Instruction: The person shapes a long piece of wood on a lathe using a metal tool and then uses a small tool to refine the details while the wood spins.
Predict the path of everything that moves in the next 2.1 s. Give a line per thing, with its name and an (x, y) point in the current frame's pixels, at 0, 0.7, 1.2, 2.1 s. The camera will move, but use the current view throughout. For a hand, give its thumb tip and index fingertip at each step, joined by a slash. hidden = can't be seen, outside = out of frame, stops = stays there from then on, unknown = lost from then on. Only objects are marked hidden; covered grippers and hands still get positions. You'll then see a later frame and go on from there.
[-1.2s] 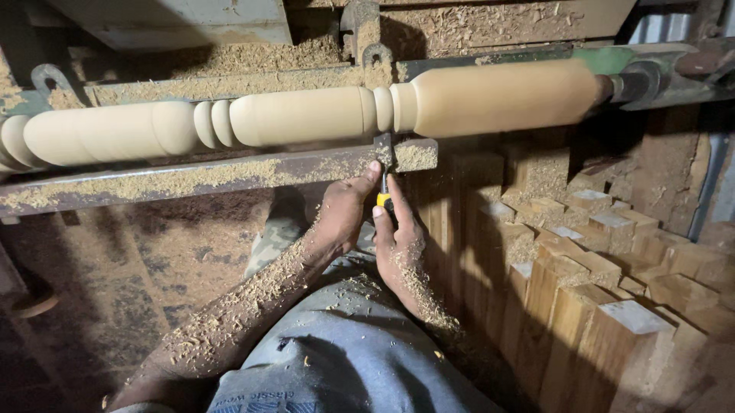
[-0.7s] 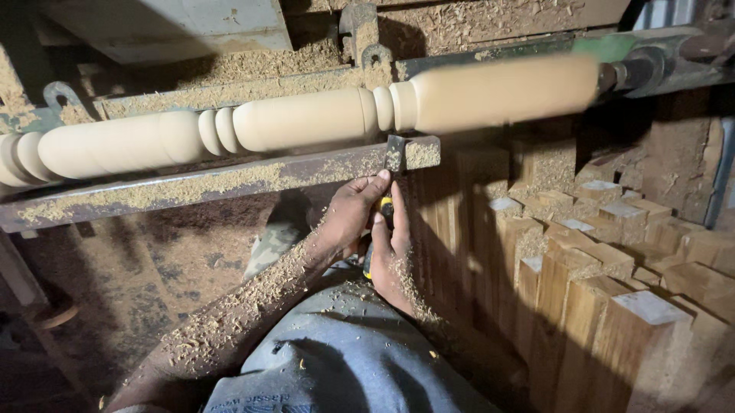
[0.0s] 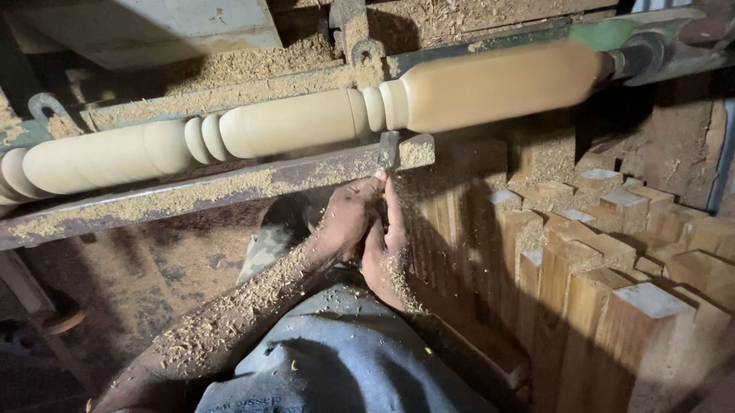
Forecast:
chisel with yellow and black handle: (382, 193) (374, 197) (373, 195) (311, 261)
left hand: (377, 179)/(383, 208) (368, 184)/(383, 201) (368, 179)/(383, 196) (289, 281)/(312, 250)
right hand: (376, 218)/(392, 178) (376, 218)/(380, 175) (365, 223)/(377, 184) (332, 266)/(318, 261)

